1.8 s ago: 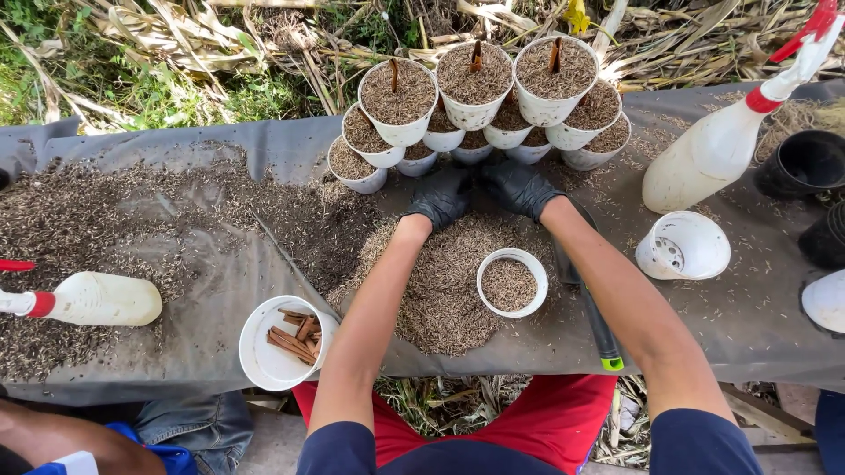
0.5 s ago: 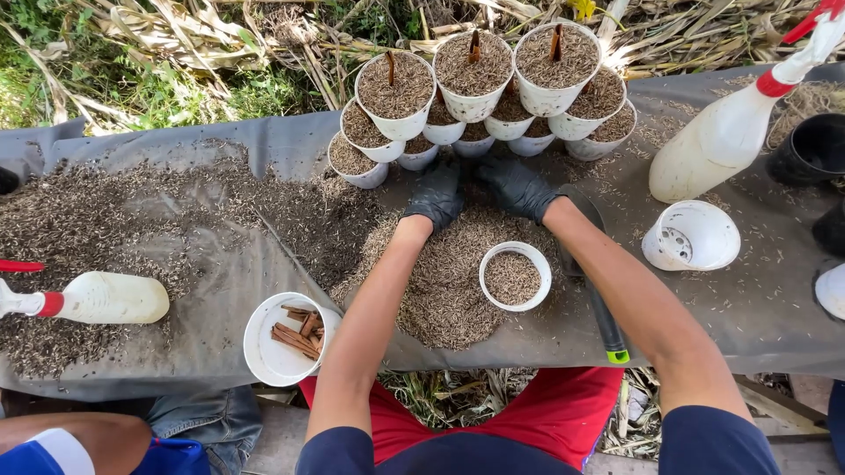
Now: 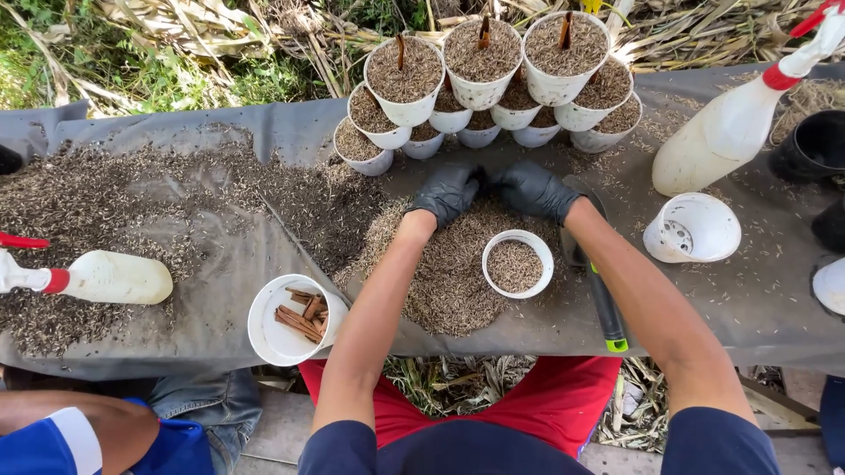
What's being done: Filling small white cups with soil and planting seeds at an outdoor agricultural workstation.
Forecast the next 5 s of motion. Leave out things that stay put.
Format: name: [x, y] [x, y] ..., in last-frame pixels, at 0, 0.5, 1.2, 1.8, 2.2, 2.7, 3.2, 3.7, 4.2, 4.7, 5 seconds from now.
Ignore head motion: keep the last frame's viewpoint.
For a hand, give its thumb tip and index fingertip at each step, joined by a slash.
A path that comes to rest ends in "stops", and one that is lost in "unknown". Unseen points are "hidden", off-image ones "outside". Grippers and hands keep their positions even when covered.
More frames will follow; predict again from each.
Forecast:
small white cup of potting mix: [518, 264] [518, 264] [518, 264] [518, 264] [527, 272] [483, 305] [483, 277] [502, 249] [506, 256] [533, 286] [531, 305]
gray and green garden trowel: [593, 268] [593, 268] [593, 268] [598, 265] [625, 275] [540, 246] [616, 254] [589, 241] [638, 244] [628, 259] [547, 250]
left hand: [482, 181]/[483, 172] [473, 196]/[477, 191] [483, 232]/[481, 202] [486, 254]/[465, 208] [544, 309]/[512, 226] [503, 344]/[464, 266] [499, 307]/[453, 235] [527, 272]/[464, 200] [522, 286]/[482, 213] [546, 319]/[514, 245] [547, 342]/[516, 265]
right hand: [495, 194]/[480, 190] [497, 203]/[484, 200] [521, 258]/[518, 216] [601, 299]/[614, 274] [640, 299]/[645, 275] [568, 260]/[558, 235] [640, 273]/[632, 244] [640, 232]/[612, 219] [680, 257]/[668, 237] [651, 275]/[651, 258] [574, 269]/[569, 255]

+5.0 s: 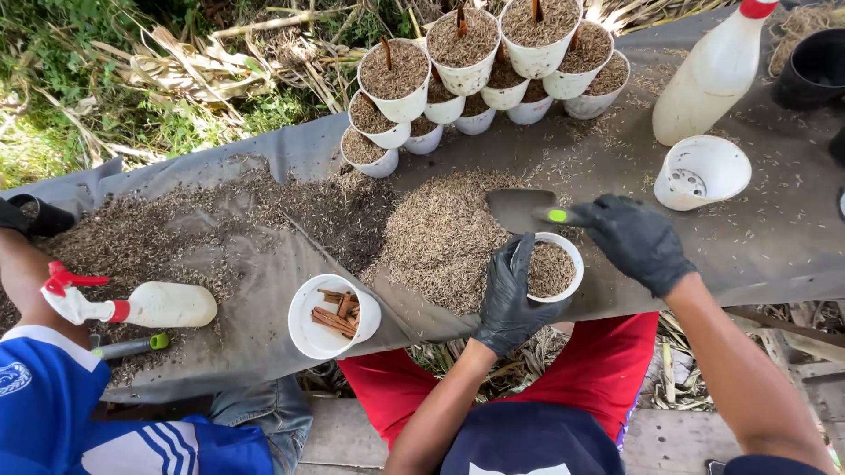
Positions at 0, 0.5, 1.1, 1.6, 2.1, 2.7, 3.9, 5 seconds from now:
small white cup of potting mix: [549, 268] [541, 263] [513, 227] [549, 264] [502, 248] [526, 221] [550, 243] [547, 242]
gray and green garden trowel: [557, 215] [598, 206] [622, 201] [575, 189] [600, 201] [637, 192] [586, 193] [588, 191]
left hand: [572, 302]/[530, 233] [557, 297]/[509, 232] [537, 252]/[473, 196] [570, 300]/[527, 221] [522, 275]/[467, 215] [548, 249]/[492, 187] [569, 275]/[535, 206] [561, 290]/[556, 257]
right hand: [588, 231]/[581, 218] [629, 225]/[616, 199] [665, 208]/[643, 187] [606, 202]/[600, 197] [630, 222]/[619, 193] [676, 201]/[660, 184] [608, 215]/[608, 195] [606, 214]/[610, 193]

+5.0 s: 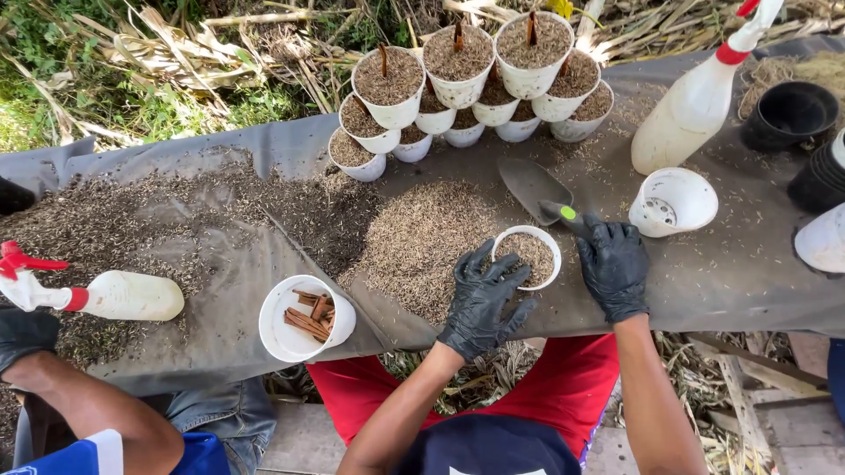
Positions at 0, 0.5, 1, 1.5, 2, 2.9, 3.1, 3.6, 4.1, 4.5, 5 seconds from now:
left hand: [536, 307]/[534, 274] [514, 283]/[509, 256] [523, 292]/[515, 260] [525, 287]/[516, 250] [530, 300]/[525, 252] [534, 300]/[528, 246] [536, 305]/[532, 247] [521, 290]/[520, 258] [514, 291]/[519, 276] [514, 299]/[519, 278] [308, 333]/[307, 329]
right hand: [583, 235]/[588, 216] [581, 236]/[591, 214] [534, 277]/[529, 250] [531, 286]/[528, 256] [526, 279]/[519, 250] [530, 286]/[535, 248] [534, 285]/[547, 242] [532, 291]/[537, 258] [524, 294]/[526, 274] [515, 303]/[518, 275] [537, 282]/[545, 256]

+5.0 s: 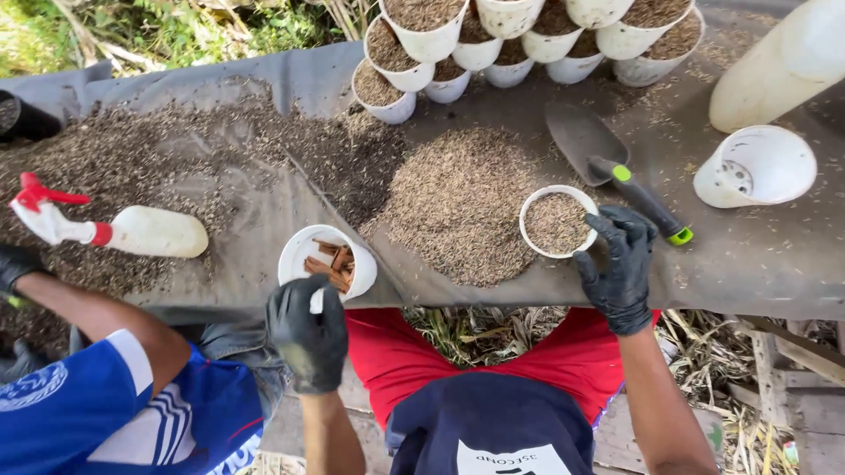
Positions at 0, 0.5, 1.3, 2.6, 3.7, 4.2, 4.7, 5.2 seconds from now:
brown stick cutting: hidden hidden hidden hidden [307, 249] [544, 214] [557, 215] [590, 212]
left hand: [327, 286]/[326, 281] [373, 279]/[346, 273] [349, 288]/[327, 269] [376, 299]/[341, 278] [304, 257]/[299, 245] [563, 216]/[565, 205] [572, 228]/[571, 207] [563, 255]/[547, 188]
right hand: [579, 247]/[592, 219] [588, 242]/[607, 210] [584, 241]/[603, 209] [581, 234]/[593, 211] [587, 236]/[605, 206] [604, 224]/[611, 200] [552, 220]/[565, 214] [565, 212]/[569, 213]

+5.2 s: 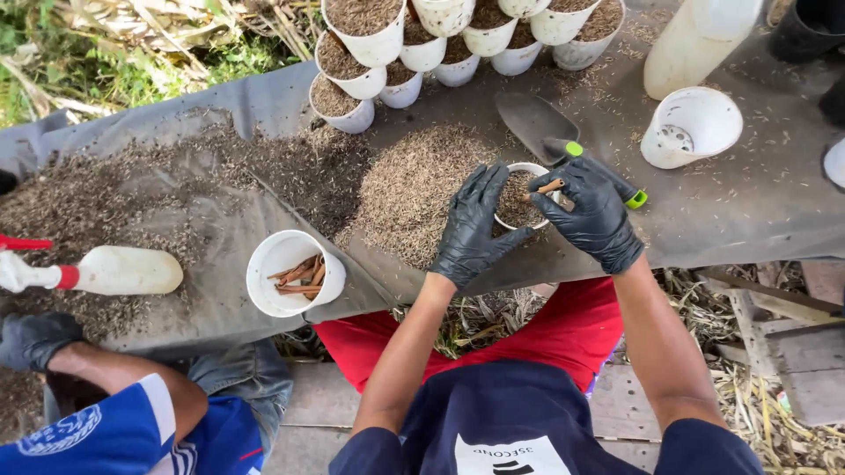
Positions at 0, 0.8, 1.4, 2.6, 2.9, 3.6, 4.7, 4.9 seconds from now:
brown stick cutting: [549, 186] [543, 191] [538, 189] [530, 196] stops
left hand: [533, 233]/[508, 171] [535, 234]/[510, 171] [537, 238]/[512, 173] [537, 240]/[510, 174] [539, 242]/[511, 173] [532, 250]/[519, 204] [529, 240]/[517, 203] [526, 239]/[519, 204]
right hand: [525, 187]/[529, 187] [523, 192]/[525, 190] [520, 194]/[525, 194] [508, 197]/[519, 203] [513, 194]/[520, 198] [529, 240]/[529, 217] [519, 238]/[522, 192] [519, 236]/[521, 194]

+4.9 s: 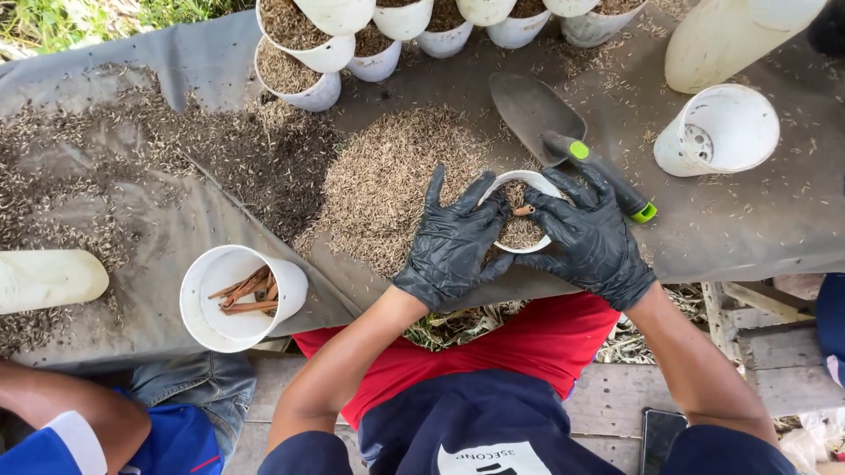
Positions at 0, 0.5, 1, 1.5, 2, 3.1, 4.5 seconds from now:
left hand: [517, 258]/[511, 213] [516, 264]/[514, 200] [524, 264]/[515, 210] [515, 267]/[508, 227] [498, 213]/[477, 211] [459, 185]/[509, 184] [520, 260]/[525, 201]
right hand: [509, 252]/[514, 203] [520, 262]/[523, 202] [521, 256]/[518, 206] [534, 264]/[536, 208] [529, 256]/[526, 219] [537, 243]/[527, 219] [518, 246]/[528, 206]

